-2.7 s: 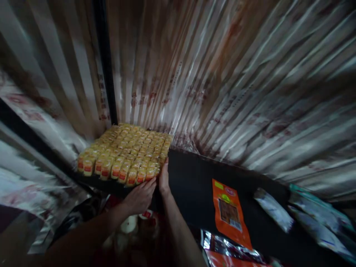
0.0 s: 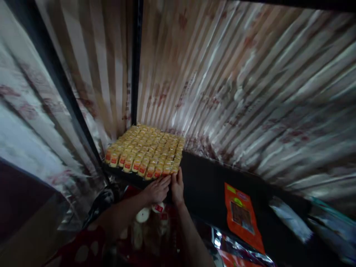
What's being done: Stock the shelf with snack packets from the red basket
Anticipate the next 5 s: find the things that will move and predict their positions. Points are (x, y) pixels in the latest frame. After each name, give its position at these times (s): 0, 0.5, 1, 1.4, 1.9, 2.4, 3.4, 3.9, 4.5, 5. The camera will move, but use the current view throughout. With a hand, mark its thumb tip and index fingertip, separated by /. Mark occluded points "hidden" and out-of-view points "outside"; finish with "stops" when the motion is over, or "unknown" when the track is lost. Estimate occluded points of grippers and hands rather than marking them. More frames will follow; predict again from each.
left hand: (168, 194)/(171, 186) (138, 184)/(141, 171) (132, 179)/(132, 166) (134, 177)/(136, 167) (131, 174)/(127, 163) (132, 159)/(116, 150) (133, 158)/(119, 149) stops
right hand: (175, 173)/(179, 168) (165, 182)/(176, 174) (144, 186)/(148, 175) (145, 186)/(147, 175) (140, 174)/(140, 164) (136, 148)/(135, 141) (127, 136)/(134, 132) (132, 135)/(138, 130) (139, 130)/(144, 127) (196, 175)/(196, 170)

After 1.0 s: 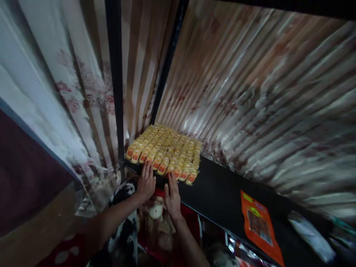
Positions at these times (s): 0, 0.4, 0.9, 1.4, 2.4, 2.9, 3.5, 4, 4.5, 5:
left hand: (153, 176)/(153, 164) (154, 175)/(156, 166) (152, 172)/(150, 161) (153, 157)/(140, 147) (153, 156)/(143, 147) (153, 156)/(142, 147) (154, 157)/(142, 147) (152, 157)/(143, 148) (163, 170)/(161, 159) (163, 169)/(165, 160)
right hand: (166, 185)/(168, 174) (166, 185)/(168, 175) (165, 173)/(163, 163) (160, 147)/(159, 141) (148, 135)/(153, 131) (152, 134)/(157, 130) (161, 130)/(164, 128) (220, 180)/(217, 175) (205, 188)/(201, 180) (178, 163)/(176, 157)

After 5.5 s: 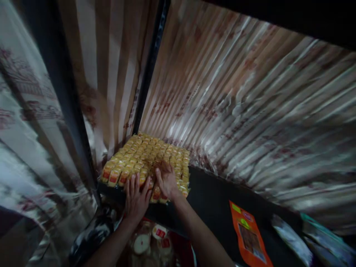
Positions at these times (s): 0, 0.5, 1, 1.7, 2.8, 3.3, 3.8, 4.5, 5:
left hand: (148, 189)/(150, 177) (148, 188)/(150, 176) (148, 188)/(150, 177) (152, 201)/(156, 191) (172, 216)/(171, 194) (171, 213)/(170, 193) (173, 214)/(170, 193) (174, 214)/(170, 192) (170, 211)/(170, 192)
right hand: (157, 169)/(153, 165) (156, 161)/(153, 161) (159, 155)/(156, 154) (170, 226)/(165, 211) (181, 197)/(177, 184) (166, 171)/(164, 163) (156, 165)/(159, 160) (159, 155)/(166, 151) (162, 150)/(169, 147)

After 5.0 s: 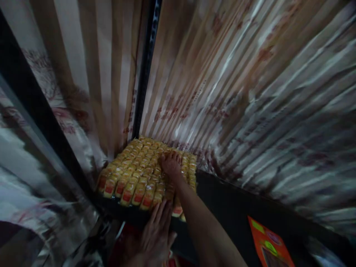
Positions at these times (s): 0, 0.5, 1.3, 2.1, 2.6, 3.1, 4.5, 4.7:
left hand: (173, 230)/(173, 206) (173, 230)/(173, 207) (170, 228)/(174, 209) (198, 253)/(199, 234) (196, 240)/(196, 217) (193, 237)/(196, 215) stops

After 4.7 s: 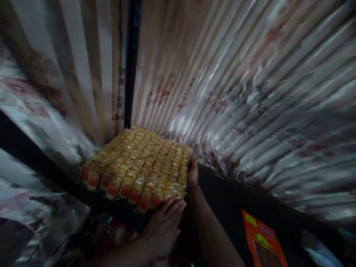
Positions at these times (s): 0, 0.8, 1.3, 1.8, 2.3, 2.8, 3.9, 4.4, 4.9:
left hand: (182, 231)/(187, 209) (178, 228)/(185, 213) (178, 233)/(186, 220) (177, 230)/(185, 218) (178, 232)/(183, 220) (176, 232)/(180, 216) (173, 230)/(182, 213) stops

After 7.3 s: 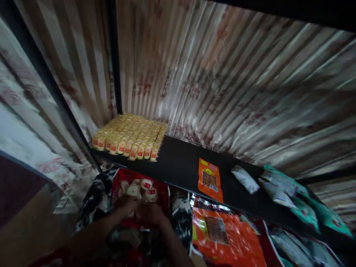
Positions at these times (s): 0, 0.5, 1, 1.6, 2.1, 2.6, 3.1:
round white cake packet with red label: (147, 184) (146, 184) (144, 185) (152, 186) (175, 148) (173, 136) (172, 134)

